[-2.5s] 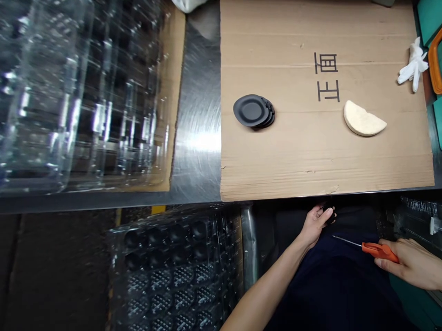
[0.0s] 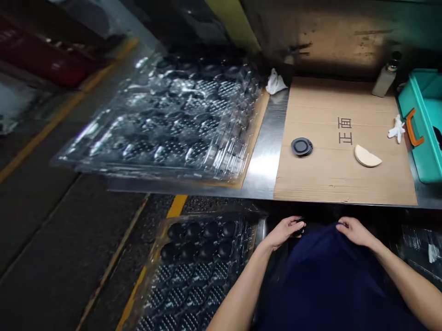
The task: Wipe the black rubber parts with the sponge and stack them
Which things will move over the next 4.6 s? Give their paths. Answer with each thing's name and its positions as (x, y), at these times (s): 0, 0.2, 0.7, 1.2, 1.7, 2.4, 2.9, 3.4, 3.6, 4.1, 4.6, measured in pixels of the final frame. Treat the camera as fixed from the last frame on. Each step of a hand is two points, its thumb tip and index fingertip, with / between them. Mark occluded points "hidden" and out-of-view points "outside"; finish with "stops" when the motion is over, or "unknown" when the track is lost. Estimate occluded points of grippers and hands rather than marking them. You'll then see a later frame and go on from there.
black round rubber part: (298, 228) (295, 228) (268, 223) (143, 114) (147, 67) (183, 60) (221, 56) (229, 69) (226, 64) (207, 55) hidden
left hand: (305, 222)/(305, 218) (300, 223)/(302, 218) (272, 239)/(276, 210) (166, 119)/(149, 94) (168, 70)/(138, 58) (205, 72)/(183, 55) outside/(235, 30) (190, 19)/(249, 50) outside/(226, 37) (221, 54)/(207, 46) (302, 144)/(297, 121)
right hand: (337, 226)/(336, 229) (327, 214)/(326, 210) (349, 233)/(344, 222) (354, 126)/(353, 125) (358, 136)/(358, 137) (358, 133)/(355, 136) stops

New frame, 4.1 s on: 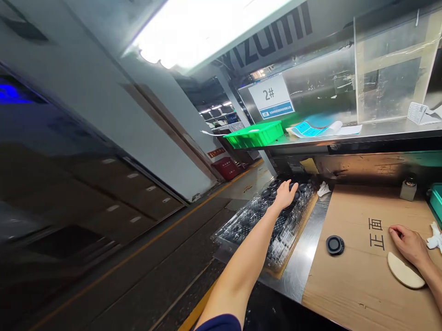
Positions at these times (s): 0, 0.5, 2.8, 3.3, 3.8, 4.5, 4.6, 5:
cream half-round sponge: (405, 272) (405, 272) (383, 225) (395, 220) (400, 218) (396, 240) (394, 229) (392, 226)
left hand: (298, 186)/(293, 182) (336, 245)/(333, 222) unknown
right hand: (392, 232)/(391, 233) (391, 233)/(389, 234) (368, 230)/(373, 220) (386, 231)/(384, 227) (395, 224)/(397, 213) (390, 233)/(389, 233) (393, 227)/(392, 224) (391, 224)/(391, 222)

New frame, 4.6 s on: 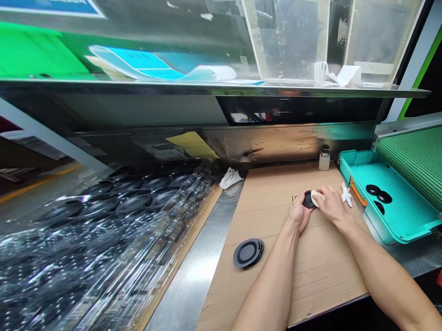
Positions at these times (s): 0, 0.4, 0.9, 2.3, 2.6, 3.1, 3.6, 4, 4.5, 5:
black round rubber part: (309, 200) (308, 199) (308, 199) (309, 197) (313, 201) (311, 198) (299, 196) (289, 198) (304, 201) (313, 206)
cream half-round sponge: (315, 198) (313, 195) (326, 190) (321, 190) (316, 192) (325, 191) (318, 208) (316, 204) (321, 225) (321, 225)
white cloth-wrapped tool: (346, 194) (346, 194) (346, 194) (346, 194) (346, 194) (346, 194) (346, 194) (346, 194) (328, 190) (318, 201)
left hand: (303, 192)/(310, 190) (302, 192)/(309, 191) (301, 191)/(312, 192) (301, 191)/(311, 187) (307, 192)/(315, 190) (302, 192)/(311, 190) (290, 190)/(303, 185) (273, 192)/(288, 187) (297, 193)/(311, 193) (305, 190)/(318, 203)
right hand: (314, 197)/(313, 194) (313, 194)/(313, 193) (327, 186)/(327, 185) (325, 184)/(323, 186) (321, 186)/(318, 188) (329, 184)/(326, 186) (327, 189)/(326, 194) (310, 206)/(312, 202) (328, 191)/(326, 190) (316, 198)/(317, 202)

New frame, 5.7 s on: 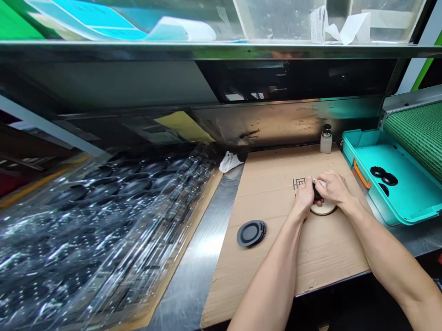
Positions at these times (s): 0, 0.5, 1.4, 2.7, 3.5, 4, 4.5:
black round rubber part: (316, 192) (316, 193) (300, 186) (309, 191) hidden hidden (274, 173)
black round rubber part: hidden hidden hidden hidden outside outside (424, 130)
white cloth-wrapped tool: (320, 183) (322, 186) (328, 178) (329, 178) (332, 181) (338, 178) hidden
left hand: (311, 175)/(321, 190) (311, 175)/(320, 191) (294, 181)/(309, 178) (302, 180)/(302, 178) (278, 163)/(277, 155) (376, 132)/(370, 119) (435, 127)/(414, 127)
right hand: (317, 183)/(318, 188) (319, 185)/(319, 190) (326, 176)/(328, 179) (327, 177)/(328, 178) (326, 179)/(326, 181) (324, 181)/(324, 180) (330, 177)/(329, 178)

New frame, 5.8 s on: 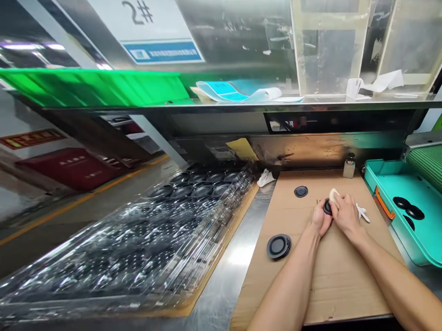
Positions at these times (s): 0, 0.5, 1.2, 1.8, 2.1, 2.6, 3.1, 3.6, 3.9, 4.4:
cream half-round sponge: (334, 197) (337, 205) (335, 208) (332, 203) (338, 201) (338, 213) (338, 221) (340, 199) (342, 200) (346, 231)
white cloth-wrapped tool: (362, 213) (362, 213) (362, 213) (362, 213) (362, 213) (362, 213) (362, 213) (362, 213) (362, 213) (356, 206)
left hand: (324, 198)/(333, 197) (322, 198)/(331, 197) (324, 199)/(331, 200) (324, 200)/(333, 200) (326, 200)/(334, 201) (325, 199)/(333, 201) (323, 200)/(332, 201) (321, 200)/(330, 200) (321, 200)/(331, 198) (315, 198)/(321, 193)
right hand: (330, 209)/(329, 199) (333, 210)/(338, 198) (335, 206)/(335, 202) (332, 203)/(334, 200) (335, 202)/(338, 200) (332, 209)/(331, 208) (331, 214)/(333, 216) (334, 203)/(336, 202) (338, 201)/(339, 198) (352, 205)/(352, 202)

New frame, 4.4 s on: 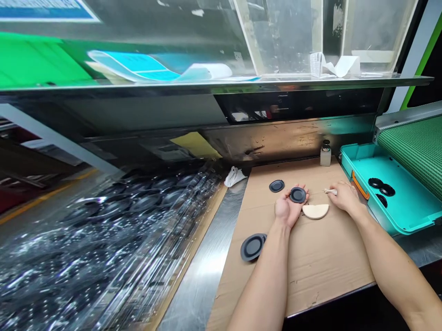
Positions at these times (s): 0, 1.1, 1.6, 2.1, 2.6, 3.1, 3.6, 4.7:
black round rubber part: (298, 195) (312, 204) (312, 205) (309, 204) (298, 199) (306, 194) (307, 198) (301, 199)
white cloth-wrapped tool: (331, 191) (315, 198) (316, 199) (319, 199) (321, 193) (322, 195) (320, 189) (326, 190)
left hand: (290, 189)/(296, 183) (307, 187)/(320, 199) (307, 186)/(320, 202) (300, 190)/(316, 197) (292, 193)/(307, 193) (318, 194)/(302, 180) (297, 189)/(310, 189) (295, 194)/(309, 192)
right hand: (329, 190)/(329, 188) (314, 196)/(315, 202) (316, 197)/(317, 203) (318, 195)/(319, 201) (320, 192)/(321, 195) (320, 193)/(320, 195) (317, 187)/(318, 189) (324, 188)/(323, 188)

